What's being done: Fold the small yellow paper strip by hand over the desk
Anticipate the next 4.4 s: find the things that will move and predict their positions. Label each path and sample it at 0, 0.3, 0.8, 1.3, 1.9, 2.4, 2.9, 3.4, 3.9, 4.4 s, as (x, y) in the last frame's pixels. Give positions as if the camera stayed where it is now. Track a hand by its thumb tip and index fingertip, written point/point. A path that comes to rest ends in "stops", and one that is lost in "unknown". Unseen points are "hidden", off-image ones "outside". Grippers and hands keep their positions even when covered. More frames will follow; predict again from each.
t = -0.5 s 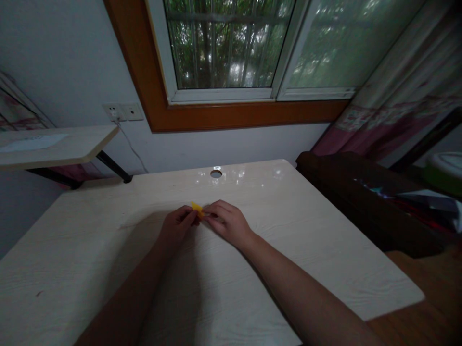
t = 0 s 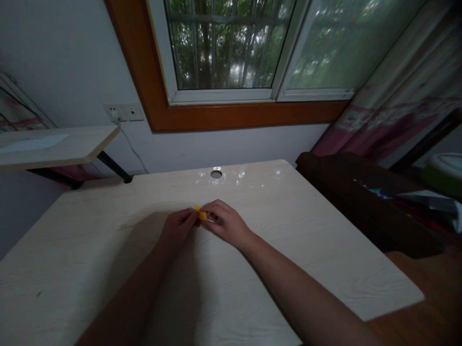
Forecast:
left hand: (197, 214)/(200, 220) (197, 214)/(201, 221) (198, 214)/(201, 222) (198, 214)/(200, 220) (199, 215)/(200, 209) (199, 213)/(199, 212) (198, 212)/(198, 210) (201, 217)/(202, 214) stops
right hand: (205, 223)/(200, 212) (204, 224)/(201, 214) (205, 222)/(205, 215) (209, 216)/(208, 208) (209, 213)/(208, 212) (208, 214)/(206, 212) stops

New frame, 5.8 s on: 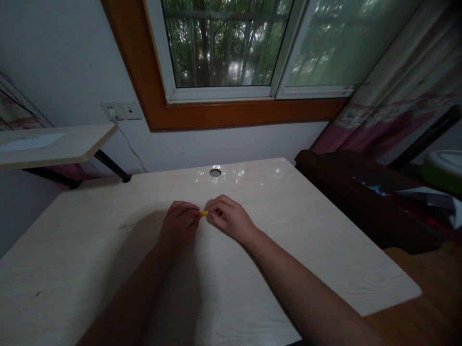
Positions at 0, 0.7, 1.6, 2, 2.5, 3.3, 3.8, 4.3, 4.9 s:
left hand: (199, 215)/(202, 216) (200, 216)/(201, 215) (191, 210)/(192, 210) (202, 218)/(203, 208) (201, 217)/(204, 209) (200, 214)/(202, 213) (202, 217)/(205, 216) (201, 218)/(204, 218) (199, 216)/(201, 214)
right hand: (213, 214)/(209, 215) (209, 216)/(206, 215) (216, 205)/(214, 208) (213, 206)/(212, 211) (212, 207)/(210, 211) (209, 212)/(207, 211) stops

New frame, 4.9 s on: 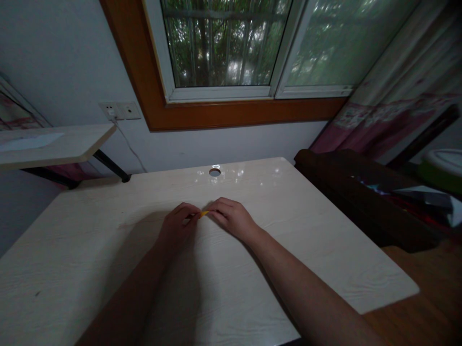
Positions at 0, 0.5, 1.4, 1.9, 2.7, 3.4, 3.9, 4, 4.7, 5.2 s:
left hand: (198, 215)/(200, 214) (200, 218)/(201, 217) (200, 215)/(201, 207) (197, 215)/(199, 214) (196, 214)/(195, 205) (199, 217)/(198, 212) stops

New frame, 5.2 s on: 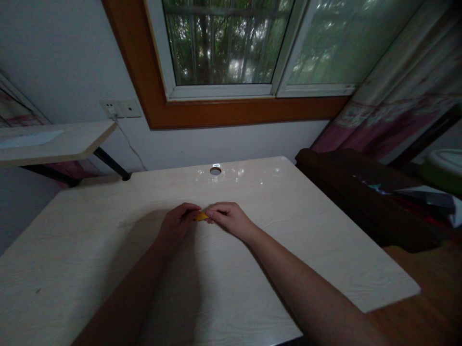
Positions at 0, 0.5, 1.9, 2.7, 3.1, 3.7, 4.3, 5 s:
right hand: (209, 213)/(205, 218) (208, 215)/(204, 218) (211, 210)/(209, 213) (210, 211)/(208, 214) (209, 212)/(208, 214) (209, 212)/(206, 207) (203, 226)/(204, 212) (209, 220)/(204, 208)

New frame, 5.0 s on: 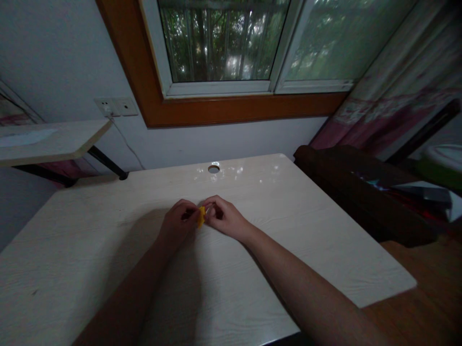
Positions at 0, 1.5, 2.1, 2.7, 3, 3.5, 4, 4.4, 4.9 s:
left hand: (198, 211)/(198, 212) (197, 213)/(200, 214) (204, 220)/(206, 215) (201, 218)/(200, 216) (201, 215)/(197, 202) (203, 217)/(201, 205) (200, 215)/(198, 209) (201, 217)/(203, 209) (202, 218)/(201, 208)

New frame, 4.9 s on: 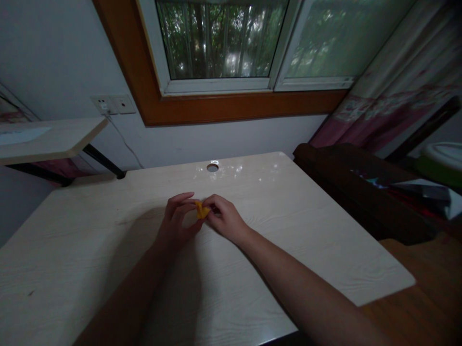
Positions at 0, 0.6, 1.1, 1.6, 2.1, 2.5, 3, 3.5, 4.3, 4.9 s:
left hand: (201, 217)/(199, 207) (199, 214)/(201, 208) (198, 213)/(199, 209) (196, 213)/(198, 210) (197, 215)/(197, 206) (195, 208)/(194, 202) (195, 208)/(193, 201) (199, 211)/(194, 202) (198, 212)/(199, 206) (204, 220)/(203, 212)

